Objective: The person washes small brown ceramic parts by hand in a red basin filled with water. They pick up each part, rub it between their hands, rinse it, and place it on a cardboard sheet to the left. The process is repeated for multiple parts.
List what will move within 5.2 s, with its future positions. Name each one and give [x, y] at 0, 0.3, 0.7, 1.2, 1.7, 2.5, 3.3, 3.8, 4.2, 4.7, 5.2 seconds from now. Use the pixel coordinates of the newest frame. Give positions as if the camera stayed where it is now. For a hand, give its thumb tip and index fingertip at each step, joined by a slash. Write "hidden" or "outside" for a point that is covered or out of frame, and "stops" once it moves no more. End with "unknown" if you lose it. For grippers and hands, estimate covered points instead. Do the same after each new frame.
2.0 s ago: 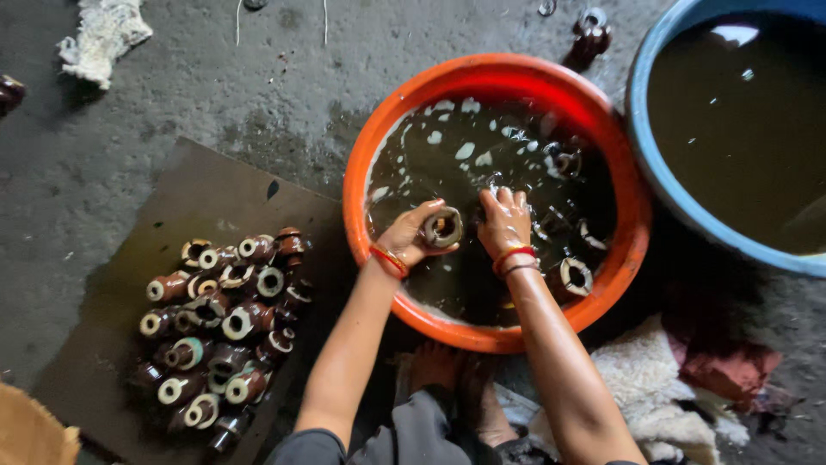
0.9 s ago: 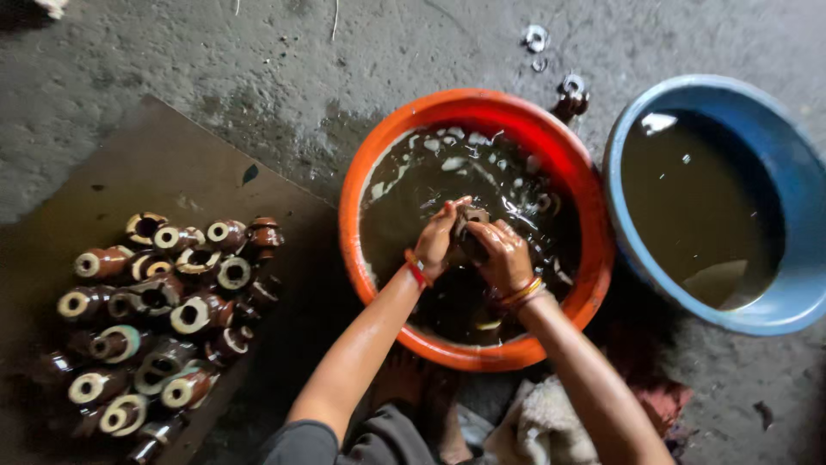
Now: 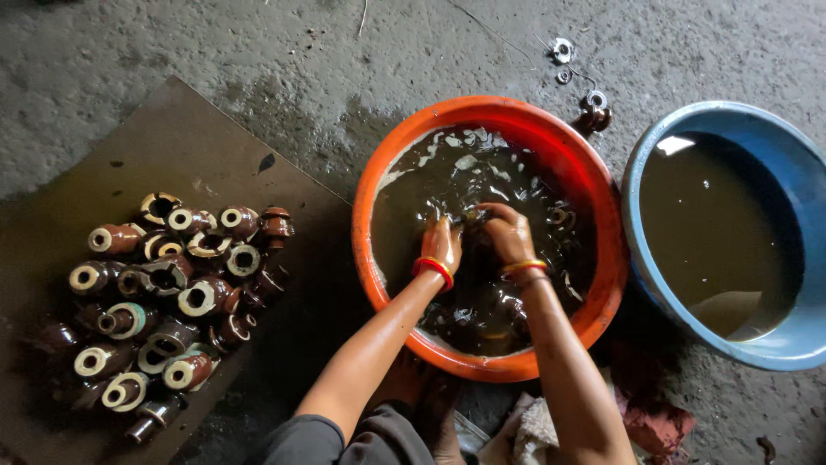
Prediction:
broken brown ceramic ring: hidden hidden [475, 237] [481, 223] [454, 233] [477, 226] [491, 203] [356, 244] [235, 280] [63, 333] [63, 333]
steel wool scrubber: [476, 220] [481, 226] [488, 234] [515, 213] [497, 203] [494, 218] hidden hidden hidden [531, 236] [519, 235]
left hand: [458, 223]/[453, 219] [451, 199]/[483, 214] [467, 213]/[472, 232] [477, 227]/[464, 195] [445, 205]/[458, 218] [466, 226]/[476, 215] [485, 174]/[492, 193] [42, 261]/[31, 287] [31, 272]/[28, 295] [449, 175]/[441, 167] [432, 199]/[431, 189]
right hand: [488, 227]/[480, 206] [486, 249]/[466, 216] [479, 248]/[486, 222] [505, 222]/[508, 207] [492, 227]/[487, 212] [509, 203]/[495, 209] [543, 209]/[538, 219] unknown

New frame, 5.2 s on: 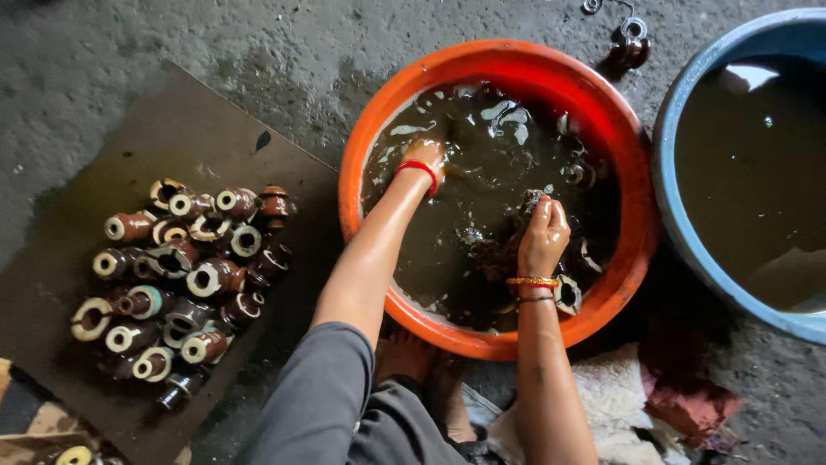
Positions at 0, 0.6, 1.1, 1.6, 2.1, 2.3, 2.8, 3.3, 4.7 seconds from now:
steel wool scrubber: [534, 201] [505, 197] [458, 198] [493, 196] [529, 178] hidden hidden hidden [451, 178]
brown ceramic insulator: hidden [440, 186] [444, 213] [461, 190] [449, 197] [455, 191] [465, 211] [463, 211] [456, 205]
left hand: [439, 166]/[439, 155] [429, 160]/[448, 167] [447, 175]/[462, 185] [458, 180]/[456, 167] [422, 167]/[455, 169] [441, 170]/[460, 171] [457, 181]/[473, 184] [460, 187]/[460, 202] [448, 172]/[462, 179]
right hand: [545, 199]/[535, 214] [518, 197]/[511, 197] [451, 224]/[458, 201] [488, 200]/[488, 201] [501, 198]/[523, 183] [493, 205]/[500, 175] [477, 213]/[463, 192] [480, 182]/[483, 187] [468, 209]/[459, 187]

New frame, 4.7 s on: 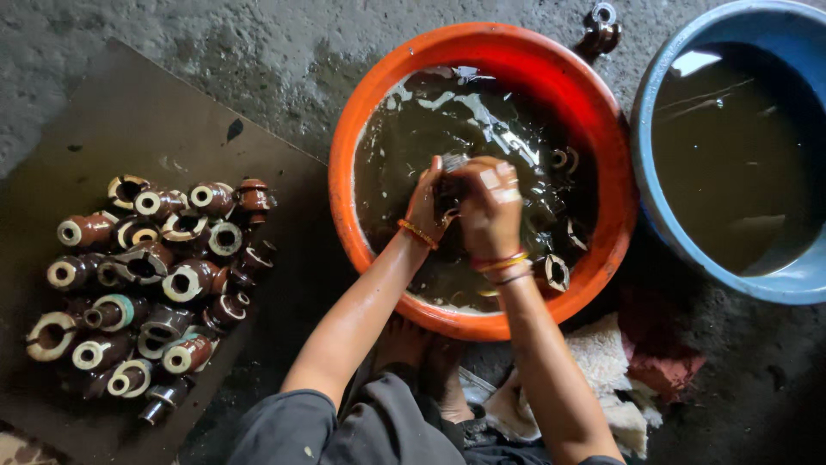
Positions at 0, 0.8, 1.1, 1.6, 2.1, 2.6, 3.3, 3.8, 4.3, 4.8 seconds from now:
steel wool scrubber: [453, 165] [478, 175] [462, 178] [452, 191] [503, 185] [492, 158] [486, 173] [481, 184] [495, 193] [495, 194]
brown ceramic insulator: [448, 191] [453, 208] [449, 198] [438, 187] [440, 190] [443, 192] [455, 189] [468, 194] [472, 153] [512, 141]
left hand: [439, 159]/[452, 166] [459, 168]/[462, 168] [448, 173]/[456, 167] [425, 158]/[450, 172] [411, 156]/[448, 174] [419, 155]/[439, 165] [457, 166]/[460, 176] [466, 170]/[463, 173] [490, 170]/[475, 141] [528, 176]/[535, 114]
right hand: [469, 195]/[461, 174] [461, 191]/[467, 181] [469, 178]/[469, 176] [438, 200]/[443, 192] [514, 165]/[512, 168] [483, 187]/[479, 166] [465, 172]/[465, 163] [489, 166]/[483, 164] [490, 185]/[497, 183] [488, 192]/[496, 189]

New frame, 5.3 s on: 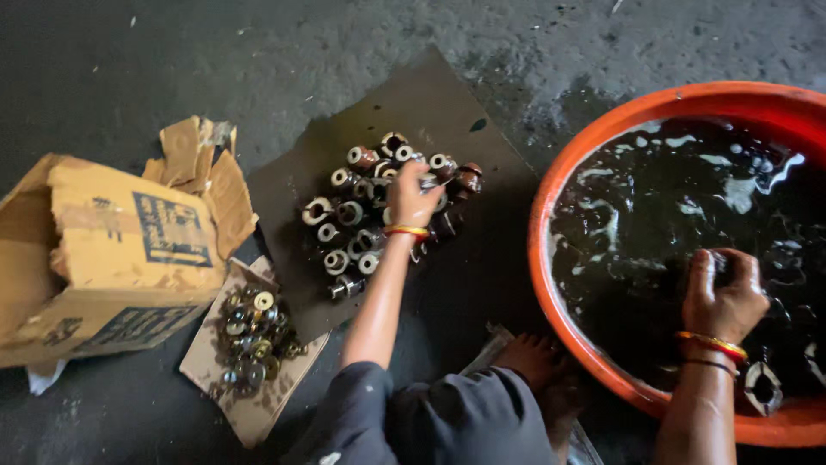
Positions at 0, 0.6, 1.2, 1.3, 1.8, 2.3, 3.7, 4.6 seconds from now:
steel wool scrubber: [723, 269] [781, 294] [778, 303] [781, 302] [762, 266] [697, 254] [674, 238] [703, 215]
broken brown ceramic ring: hidden hidden hidden hidden hidden [613, 234] [641, 239] [653, 236]
left hand: [446, 186]/[431, 166] [431, 186]/[435, 172] [654, 191]/[663, 173] [624, 205]/[630, 181] [558, 268]/[562, 227] [613, 207]/[626, 211] [649, 205]/[673, 217] [662, 249]/[698, 230]
right hand: [703, 256]/[714, 263] [773, 276]/[779, 280] [789, 284]/[794, 290] [793, 283]/[797, 287] [688, 268]/[748, 250] [696, 257]/[711, 239] [660, 258]/[676, 228] [681, 217]/[685, 199]

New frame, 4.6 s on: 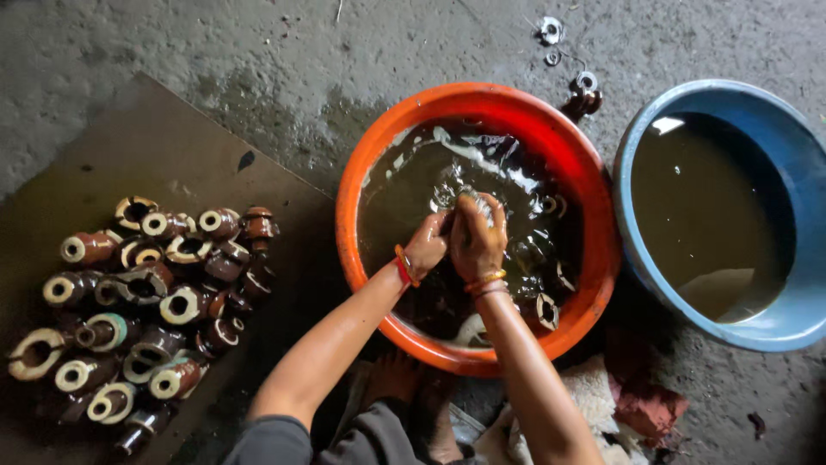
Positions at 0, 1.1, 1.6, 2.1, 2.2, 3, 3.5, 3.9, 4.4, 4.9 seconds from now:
steel wool scrubber: [479, 207] hidden hidden hidden [509, 218] [470, 232] [466, 231] [464, 230] [474, 226] [490, 225]
broken brown ceramic ring: [449, 226] [447, 196] [4, 423] hidden hidden hidden hidden hidden [93, 425] [93, 425]
left hand: [459, 233]/[476, 211] [451, 184]/[457, 187] [48, 379]/[56, 388] [107, 260]/[97, 273] [228, 192]/[208, 191] [461, 169]/[465, 128] [441, 178]/[434, 174] [427, 214]/[422, 211] [428, 202]/[433, 192] [417, 226]/[433, 183]
right hand: [465, 213]/[463, 198] [524, 203]/[521, 226] unknown

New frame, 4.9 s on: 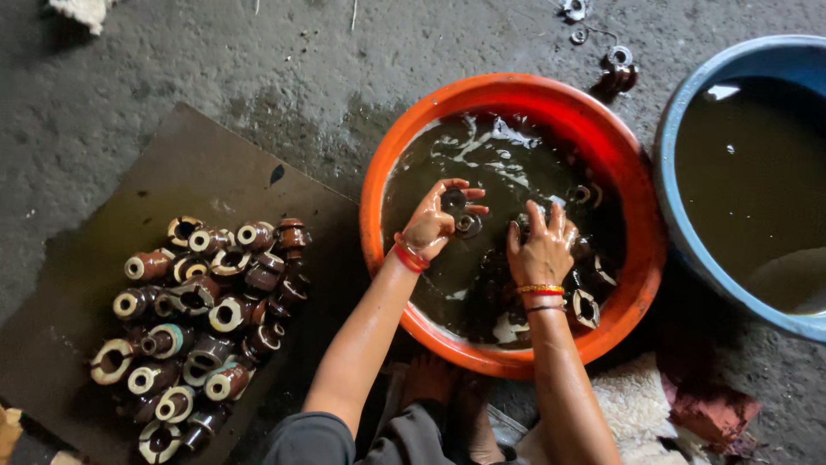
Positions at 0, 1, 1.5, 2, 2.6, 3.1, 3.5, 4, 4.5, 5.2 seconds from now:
bunch of round metal washers: [461, 214] [440, 208] [437, 208] [449, 224] [469, 230] [454, 207] [447, 210] [433, 207] [452, 220] [453, 213]
left hand: [450, 230]/[464, 184] [428, 180]/[445, 187] [425, 180]/[450, 176] [455, 206]/[460, 195] [471, 197]/[485, 203] [445, 194]/[460, 157] [420, 195]/[457, 147] [422, 187]/[440, 161] [444, 193]/[466, 181] [441, 186]/[461, 181]
right hand: [512, 223]/[527, 205] [472, 205]/[469, 187] [471, 210]/[468, 191] [489, 197]/[487, 197] [489, 204]/[484, 191] [478, 184]/[478, 175] [467, 175]/[467, 143] [447, 199]/[445, 182] [498, 204]/[486, 200] [494, 183]/[463, 174]

